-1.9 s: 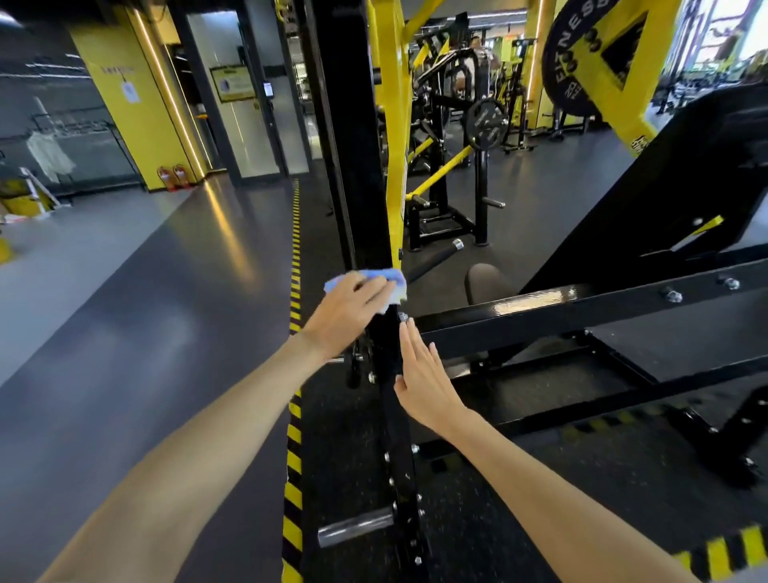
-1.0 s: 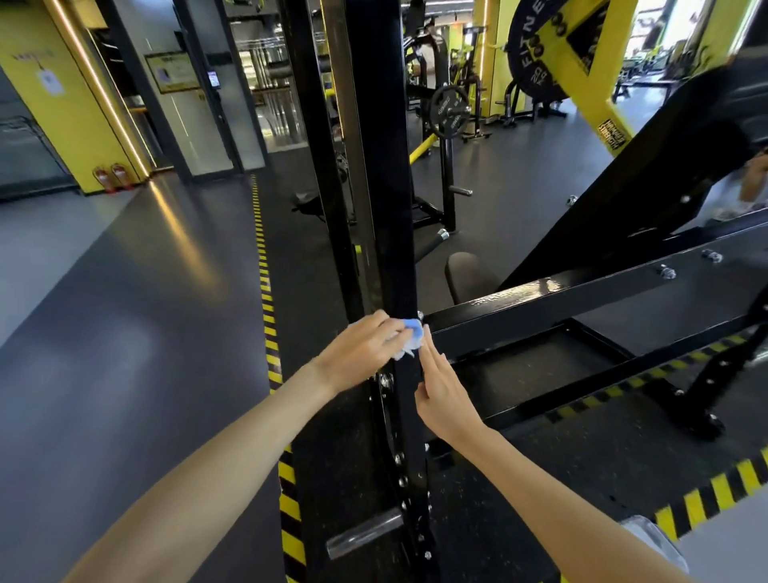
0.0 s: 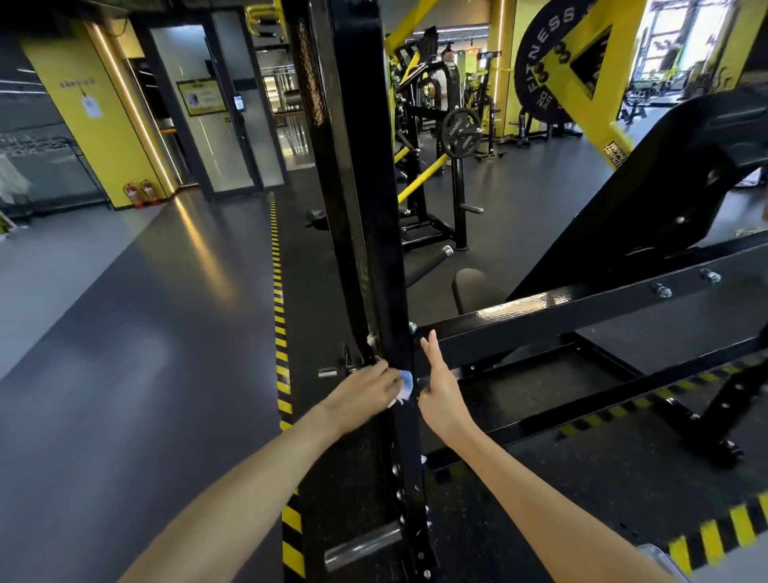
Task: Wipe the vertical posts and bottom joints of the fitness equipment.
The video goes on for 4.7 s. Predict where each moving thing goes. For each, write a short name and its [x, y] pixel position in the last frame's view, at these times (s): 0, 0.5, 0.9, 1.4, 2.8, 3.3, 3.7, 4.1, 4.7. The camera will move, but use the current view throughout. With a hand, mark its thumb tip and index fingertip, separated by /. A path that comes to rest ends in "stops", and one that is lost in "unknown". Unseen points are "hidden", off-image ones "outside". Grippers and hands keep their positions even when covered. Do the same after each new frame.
light blue and white cleaning cloth: [403, 385] [402, 382] [404, 333] [404, 313] [314, 224] [336, 70] [333, 17] outside outside
left hand: [374, 400]/[394, 388] [374, 386]/[393, 376] [376, 337]/[395, 329] [383, 310]/[398, 304] [316, 183]/[311, 191] [340, 106]/[336, 62] [340, 66]/outside [330, 9]/outside outside
right hand: [423, 395]/[436, 332] [434, 394]/[441, 335] [419, 377]/[420, 322] [416, 363]/[418, 319] [344, 222]/[349, 212] [347, 172]/[361, 120] [348, 166]/[355, 114] [364, 176]/[352, 110] [352, 166]/[353, 99]

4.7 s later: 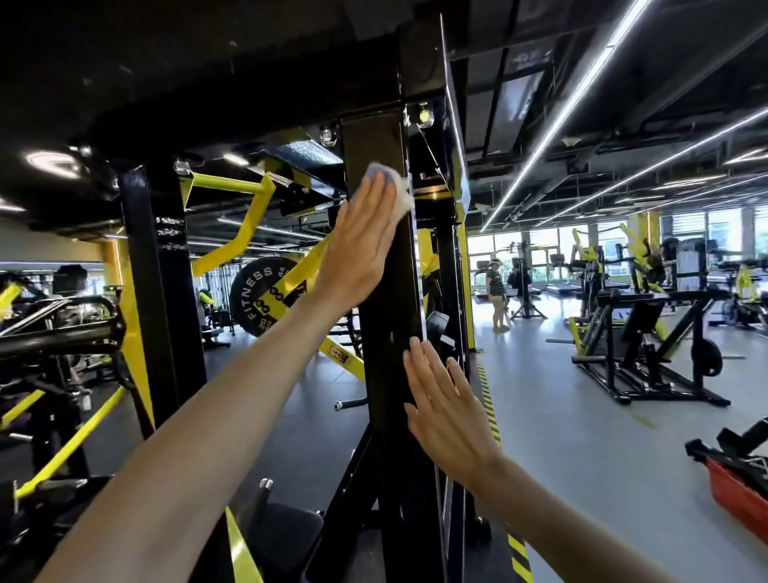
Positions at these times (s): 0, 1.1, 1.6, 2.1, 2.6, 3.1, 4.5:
light blue and white cleaning cloth: [390, 190] [377, 163] [374, 108] [397, 158] [415, 206] [417, 212] [429, 251]
left hand: [391, 221]/[385, 176] [390, 189]/[369, 147] [387, 134]/[366, 91] [401, 204]/[399, 152] [405, 241]/[416, 190] [403, 243]/[419, 194] [409, 271]/[429, 231]
right hand: [412, 397]/[414, 345] [408, 378]/[410, 339] [408, 377]/[409, 337] [411, 378]/[411, 338] [407, 383]/[409, 338] [403, 381]/[410, 337] [407, 442]/[408, 397]

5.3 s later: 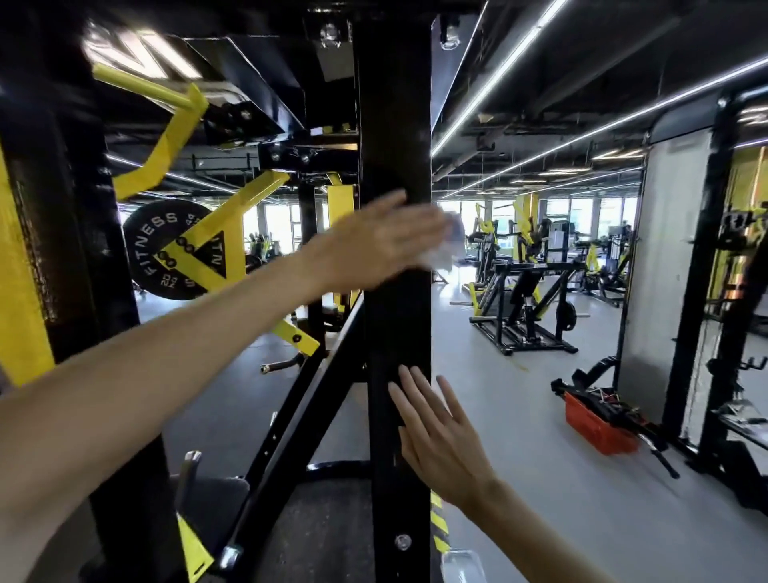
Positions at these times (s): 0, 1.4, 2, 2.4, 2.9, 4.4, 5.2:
light blue and white cleaning cloth: [440, 240] [422, 371] [421, 434] [417, 454] [420, 469] [412, 504] [412, 456]
left hand: [409, 250]/[448, 225] [384, 368]/[432, 363] [392, 424]/[429, 417] [387, 456]/[424, 443] [389, 471]/[424, 453] [389, 511]/[427, 494] [391, 472]/[419, 450]
right hand: [405, 420]/[396, 378] [396, 481]/[400, 435] [406, 525]/[410, 477] [404, 532]/[410, 481] [408, 538]/[407, 492] [433, 550]/[421, 549] [448, 550]/[434, 550]

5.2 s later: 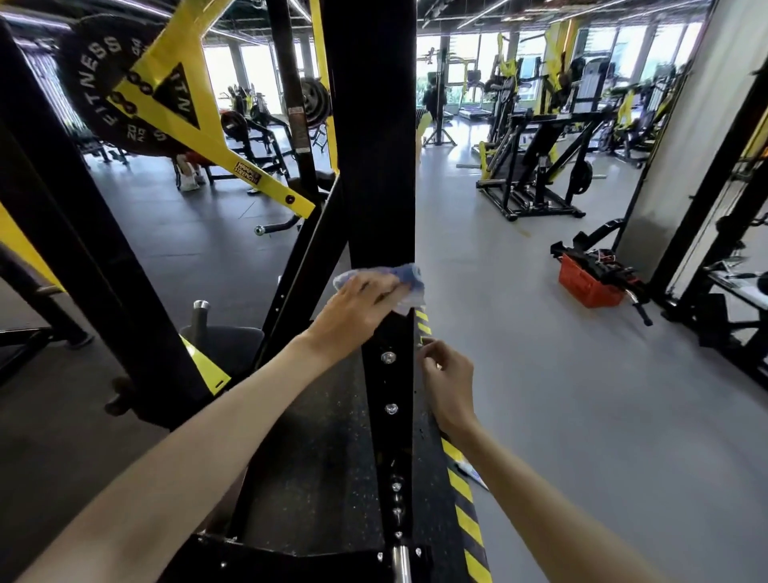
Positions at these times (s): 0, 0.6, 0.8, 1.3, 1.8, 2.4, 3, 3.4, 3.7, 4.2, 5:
light blue and white cleaning cloth: [396, 285] [378, 349] [375, 357] [392, 406] [370, 398] [379, 343] [405, 253] [404, 353] [347, 384] [402, 407] [406, 392]
left hand: [376, 300]/[404, 279] [365, 360]/[380, 346] [363, 368]/[372, 346] [375, 438]/[389, 426] [317, 362]/[355, 375] [387, 337]/[385, 325] [388, 254]/[398, 238] [389, 362]/[400, 360] [337, 397]/[341, 388] [393, 413]/[395, 406] [398, 390]/[397, 391]
right hand: [428, 362]/[415, 362] [414, 380]/[401, 373] [406, 391]/[393, 383] [407, 425]/[395, 413] [374, 398]/[381, 398] [373, 363]/[380, 385] [412, 363]/[406, 343] [420, 416]/[409, 400] [420, 415]/[441, 442] [432, 434]/[418, 422] [437, 428]/[415, 383]

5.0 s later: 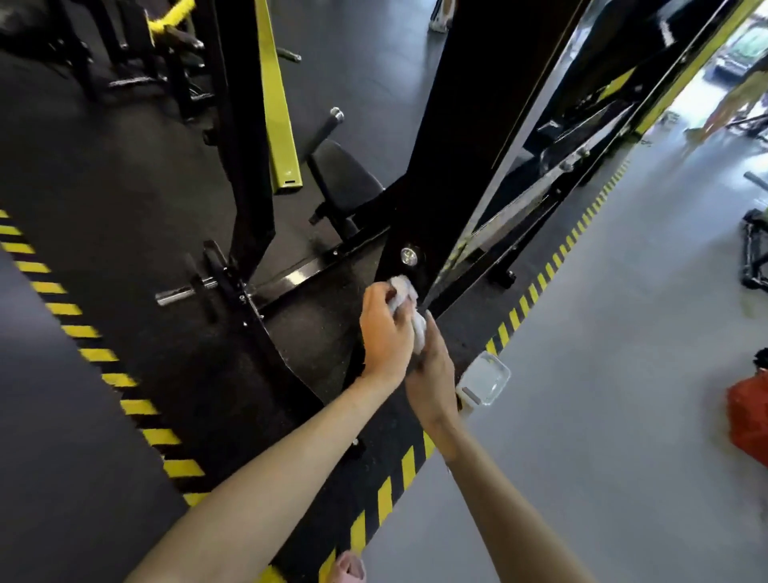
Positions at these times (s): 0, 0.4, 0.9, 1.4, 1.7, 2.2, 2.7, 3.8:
light blue and white cleaning cloth: [407, 307] [405, 301] [413, 241] [410, 304] [405, 317] [382, 331] [360, 351] [362, 370]
left hand: [401, 299]/[399, 298] [393, 284]/[387, 279] [406, 262]/[421, 253] [397, 303]/[398, 287] [399, 320]/[403, 303] [373, 327]/[371, 318] [361, 358]/[357, 347] [360, 376]/[359, 367]
right hand: [410, 365]/[427, 310] [412, 363]/[412, 326] [423, 358]/[431, 304] [402, 376]/[407, 332] [403, 378]/[422, 334] [396, 397]/[410, 341] [391, 398]/[405, 346] [387, 408]/[400, 365]

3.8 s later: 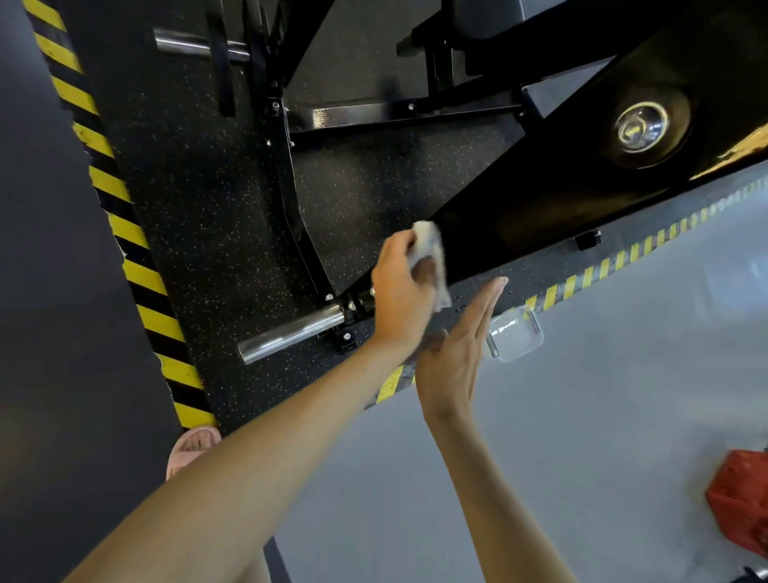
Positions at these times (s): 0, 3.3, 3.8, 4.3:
light blue and white cleaning cloth: [430, 258] [377, 261] [374, 303] [356, 306]
left hand: [421, 266]/[427, 252] [374, 274]/[374, 270] [370, 303]/[369, 301] [355, 304]/[360, 306]
right hand: [439, 332]/[498, 278] [384, 340]/[426, 304] unknown

